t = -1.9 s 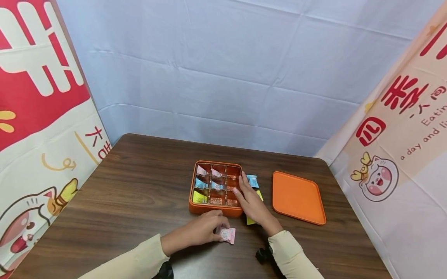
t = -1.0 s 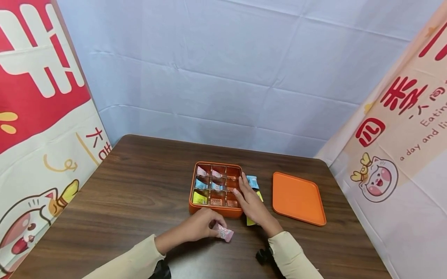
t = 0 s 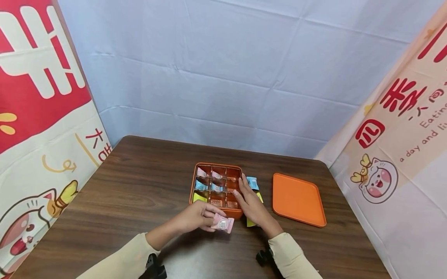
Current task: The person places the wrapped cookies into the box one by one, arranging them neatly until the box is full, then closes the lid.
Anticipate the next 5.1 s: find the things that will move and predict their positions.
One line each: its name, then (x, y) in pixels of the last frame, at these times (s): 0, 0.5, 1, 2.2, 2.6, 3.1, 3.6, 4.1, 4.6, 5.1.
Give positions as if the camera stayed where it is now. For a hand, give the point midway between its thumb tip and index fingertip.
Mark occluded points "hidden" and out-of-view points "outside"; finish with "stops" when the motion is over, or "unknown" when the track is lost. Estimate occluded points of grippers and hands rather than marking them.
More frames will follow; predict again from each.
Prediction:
pink wrapped cookie: (223, 223) (221, 205) (217, 186) (216, 167) (219, 166) (226, 167) (229, 169) (234, 174) (232, 178) (232, 178)
left hand: (227, 218) (222, 201) (216, 184) (216, 165) (219, 165) (225, 166) (229, 167) (232, 169) (232, 169) (227, 158)

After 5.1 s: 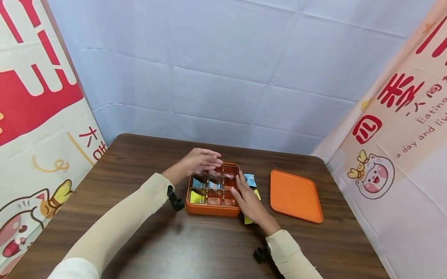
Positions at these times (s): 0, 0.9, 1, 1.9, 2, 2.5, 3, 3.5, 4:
left hand: (224, 156) (198, 158) (195, 159) (198, 171) stops

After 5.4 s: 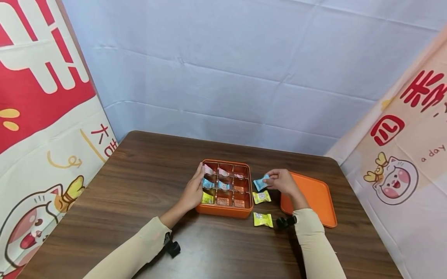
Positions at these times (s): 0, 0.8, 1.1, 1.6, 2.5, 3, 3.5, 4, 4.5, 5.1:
blue wrapped cookie: (262, 183) (260, 182) (256, 184) (253, 182) (241, 186) stops
yellow wrapped cookie: (262, 197) (262, 197) (262, 197) (262, 197) (262, 197) (262, 197) (262, 197) (262, 195) (262, 195) (263, 185)
right hand: (269, 179) (269, 178) (265, 179) (263, 178) (262, 179) (264, 182) (267, 184) (267, 193) (266, 195) (267, 184)

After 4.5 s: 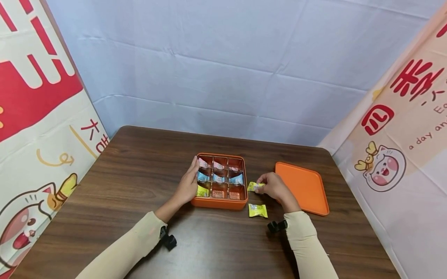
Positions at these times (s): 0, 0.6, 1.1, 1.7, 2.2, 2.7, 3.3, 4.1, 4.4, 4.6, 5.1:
yellow wrapped cookie: (256, 188) (257, 178) (256, 177) (258, 174) (258, 173) (247, 182) (234, 187) (226, 190) (225, 191) (220, 193) (220, 193)
right hand: (261, 187) (262, 176) (265, 173) (269, 171) (269, 171) (258, 178) (246, 183) (238, 185) stops

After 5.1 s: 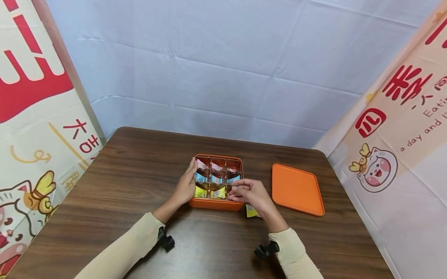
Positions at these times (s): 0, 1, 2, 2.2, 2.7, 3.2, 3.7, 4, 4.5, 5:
yellow wrapped cookie: (253, 212) (253, 212) (255, 211) (254, 210) (255, 210) (257, 206) (256, 199) (255, 196) (249, 193) (242, 189)
right hand: (238, 187) (252, 193) (260, 203) (260, 205) (260, 211) (261, 205) (264, 195) (262, 193) (257, 188) (251, 186)

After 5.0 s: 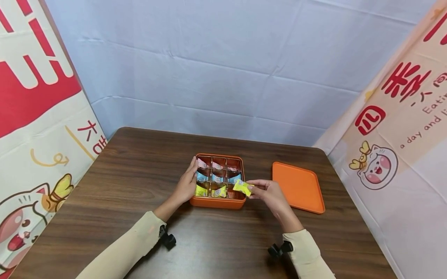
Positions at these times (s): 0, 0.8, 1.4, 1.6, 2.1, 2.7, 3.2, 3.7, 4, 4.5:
yellow wrapped cookie: (243, 188) (236, 193) stops
orange square lid: (298, 188) (298, 188) (298, 188) (298, 188) (298, 188) (298, 188) (297, 186) (295, 188) (291, 191) (287, 193)
right hand: (252, 185) (249, 184) (249, 184) (250, 184) (278, 177) (309, 178) (319, 191) (320, 200) (315, 203) (313, 205)

